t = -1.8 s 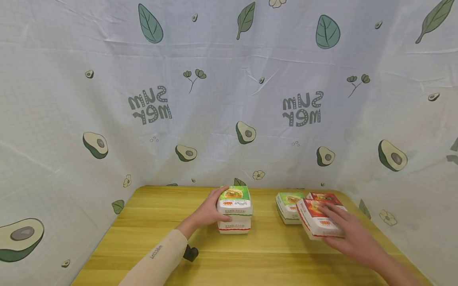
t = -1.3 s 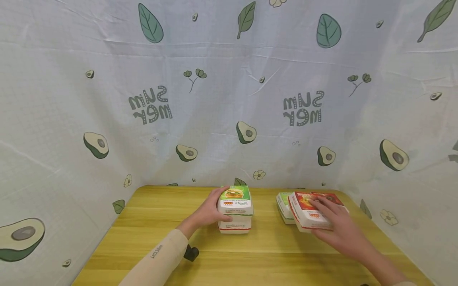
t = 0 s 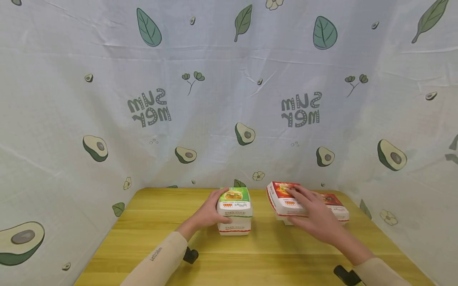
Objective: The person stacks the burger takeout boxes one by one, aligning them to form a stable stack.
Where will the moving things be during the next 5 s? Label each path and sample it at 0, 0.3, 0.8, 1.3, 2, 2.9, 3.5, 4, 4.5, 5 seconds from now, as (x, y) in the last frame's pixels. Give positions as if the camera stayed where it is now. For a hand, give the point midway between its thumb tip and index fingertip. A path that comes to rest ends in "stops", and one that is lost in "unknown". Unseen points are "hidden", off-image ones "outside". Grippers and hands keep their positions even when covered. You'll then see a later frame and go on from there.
red-topped burger box: (288, 199) (282, 197) (273, 193) (266, 190) (258, 189) (251, 187) (248, 187) (245, 187) (242, 187) (239, 187)
right hand: (297, 205) (292, 203) (283, 200) (275, 196) (267, 195) (260, 194) (256, 194) (253, 194) (251, 193) (248, 193)

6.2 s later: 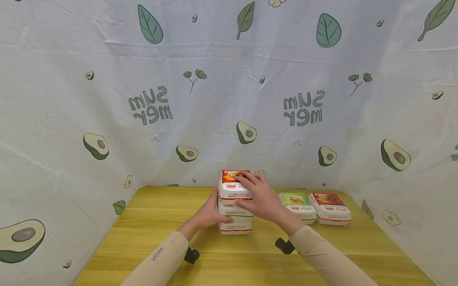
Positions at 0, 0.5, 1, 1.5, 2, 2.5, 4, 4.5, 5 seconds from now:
left hand: (239, 204) (239, 204) (239, 204) (242, 204) (237, 194) (238, 193) stops

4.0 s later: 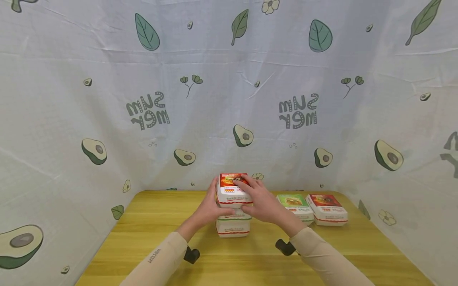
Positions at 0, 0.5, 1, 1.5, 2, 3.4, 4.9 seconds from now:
right hand: (246, 195) (245, 195) (244, 195) (245, 195) (245, 195) (244, 196) (273, 195)

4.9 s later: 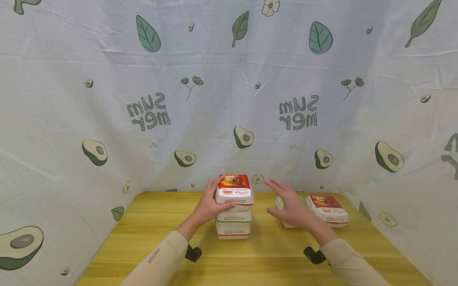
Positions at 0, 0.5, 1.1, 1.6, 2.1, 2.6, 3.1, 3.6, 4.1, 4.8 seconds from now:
right hand: (274, 197) (283, 203) (291, 206) (295, 210) (298, 215) (299, 216) (300, 217) stops

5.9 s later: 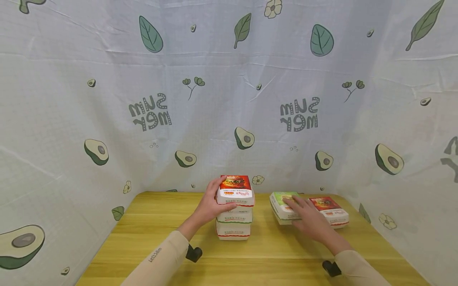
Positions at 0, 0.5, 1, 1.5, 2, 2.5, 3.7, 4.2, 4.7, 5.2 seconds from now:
green-topped burger box: (288, 207) (286, 204) (284, 200) (283, 195) (281, 193) (277, 188) (268, 173) (259, 173) (253, 173) (247, 173)
right hand: (297, 212) (295, 210) (295, 206) (293, 203) (291, 200) (289, 194) (278, 180) (270, 179) (263, 178) (257, 178)

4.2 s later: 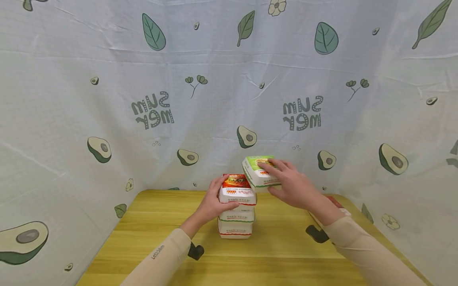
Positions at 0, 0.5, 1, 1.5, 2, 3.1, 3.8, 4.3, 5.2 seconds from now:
green-topped burger box: (262, 172) (256, 172) (249, 172) (246, 172) (244, 173) (238, 172) stops
right hand: (273, 178) (265, 178) (260, 178) (257, 178) (255, 178) (249, 177) stops

